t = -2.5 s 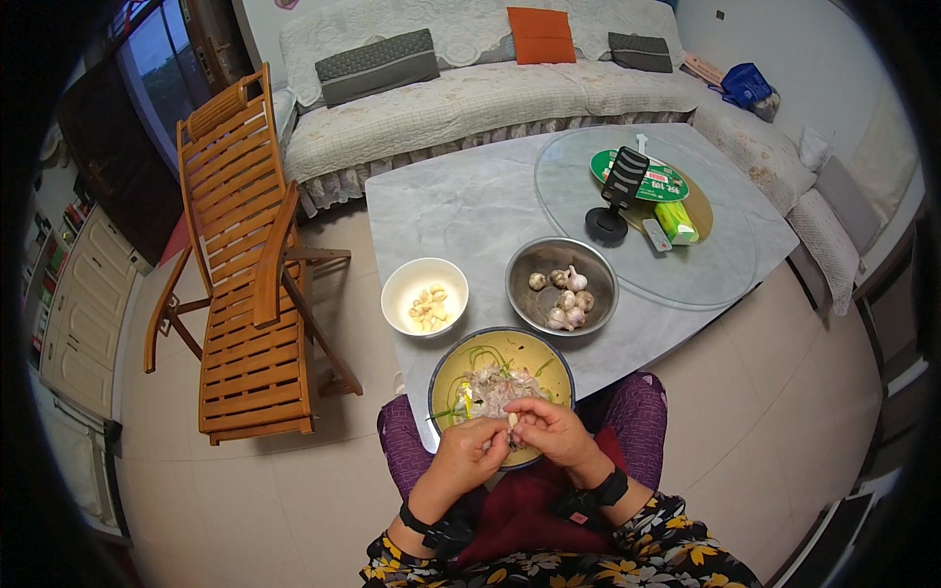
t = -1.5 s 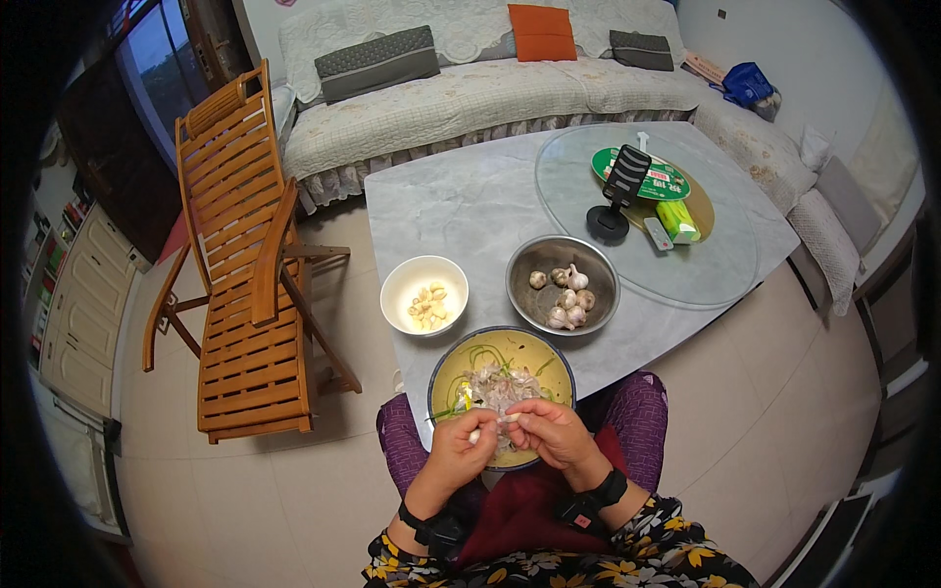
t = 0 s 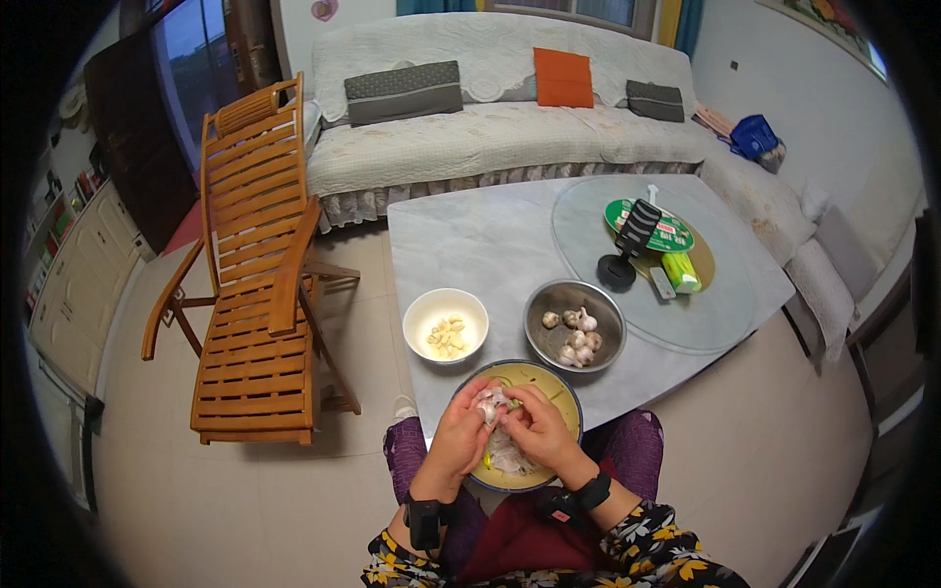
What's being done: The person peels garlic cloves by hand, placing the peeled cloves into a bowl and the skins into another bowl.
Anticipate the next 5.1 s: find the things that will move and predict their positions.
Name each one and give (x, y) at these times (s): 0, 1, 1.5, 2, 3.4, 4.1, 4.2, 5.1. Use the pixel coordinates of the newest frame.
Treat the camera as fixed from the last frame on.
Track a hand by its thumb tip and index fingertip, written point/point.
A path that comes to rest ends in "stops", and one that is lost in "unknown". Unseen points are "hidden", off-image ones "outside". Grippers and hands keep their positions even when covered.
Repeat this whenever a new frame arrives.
garlic clove: (493, 409) (494, 426) hidden hidden (509, 434) (519, 424) (521, 426) (507, 435)
left hand: (484, 406)/(487, 381) (489, 430)/(497, 420) (501, 403)/(498, 399) (499, 410)/(498, 402) (506, 436)/(506, 432) (517, 427)/(515, 422) (516, 428)/(515, 423) (509, 441)/(510, 447)
right hand: (507, 416)/(505, 396) (535, 434)/(527, 431) (509, 421)/(502, 409) (513, 422)/(516, 415) (506, 450)/(520, 442) (524, 420)/(517, 416) (527, 420)/(519, 417) (521, 441)/(515, 429)

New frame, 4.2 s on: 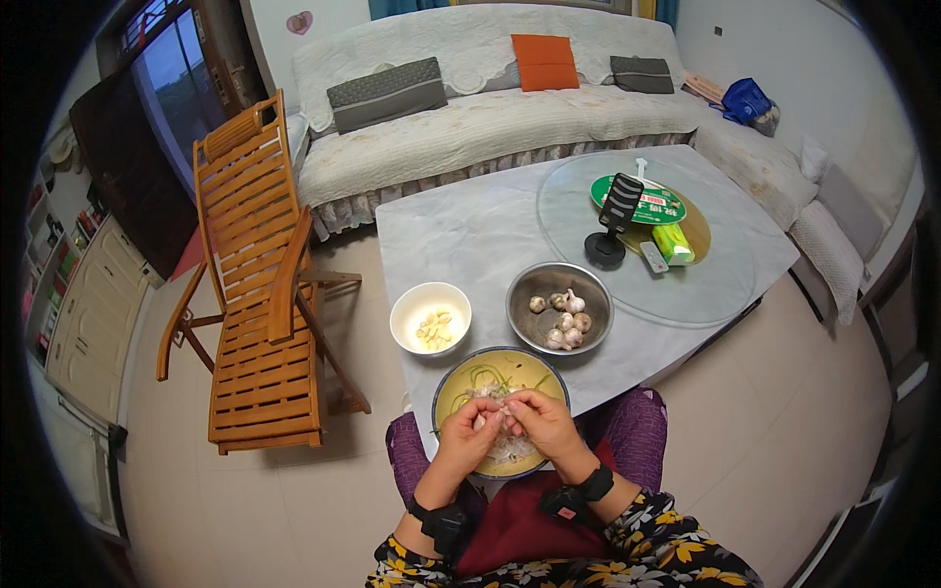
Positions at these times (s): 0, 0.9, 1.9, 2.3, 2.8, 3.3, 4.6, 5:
garlic clove: (506, 412) (491, 422) (487, 421) (486, 426) (489, 422) (505, 421) stops
left hand: (501, 414)/(500, 409) (495, 427)/(497, 433) (484, 424)/(489, 433) (482, 426)/(490, 434) (490, 428)/(495, 436) (505, 429)/(499, 431) (495, 425)/(503, 430) (495, 425)/(497, 426)
right hand: (512, 406)/(504, 403) (504, 426)/(498, 415) (494, 422)/(488, 421) (495, 427)/(489, 424) (495, 419)/(486, 424) (510, 408)/(505, 410) (507, 415)/(499, 414) (507, 429)/(504, 413)

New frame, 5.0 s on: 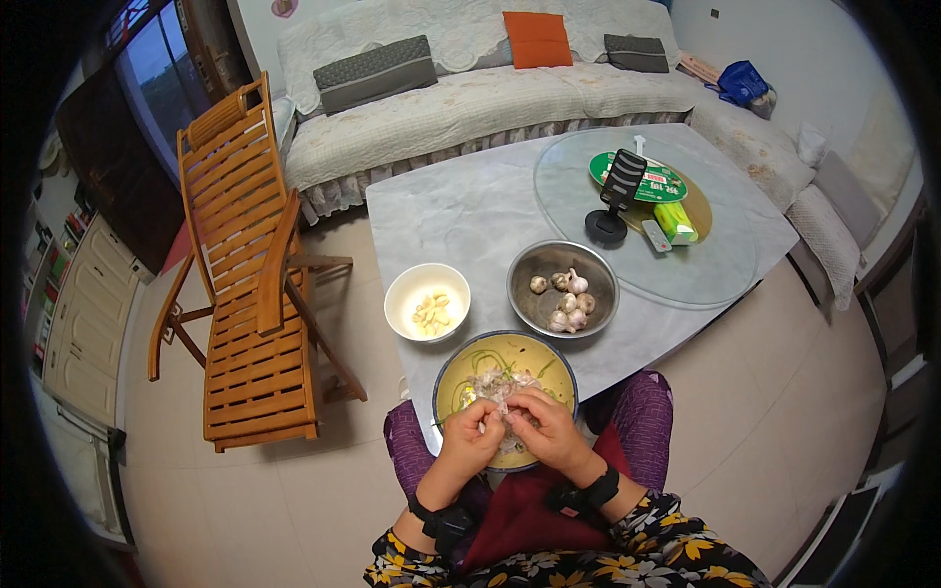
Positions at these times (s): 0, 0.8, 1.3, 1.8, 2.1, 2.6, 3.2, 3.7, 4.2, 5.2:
garlic clove: (504, 412) (486, 405) (505, 413) (508, 416) (510, 416) (511, 416) (514, 420) (494, 411) (505, 416) (508, 420)
left hand: (500, 414)/(502, 415) (486, 411)/(481, 414) (502, 421)/(505, 406) (503, 422)/(507, 406) (504, 428)/(511, 409) (504, 426)/(512, 407) (510, 423)/(512, 411) (492, 418)/(504, 415) stops
right hand: (514, 419)/(510, 401) (521, 411)/(514, 404) (516, 418)/(510, 410) (515, 419)/(510, 422) (515, 419)/(507, 423) (515, 421)/(508, 423) (517, 420)/(514, 425) (524, 417)/(524, 426) (515, 420)/(513, 412) (515, 417)/(509, 420)

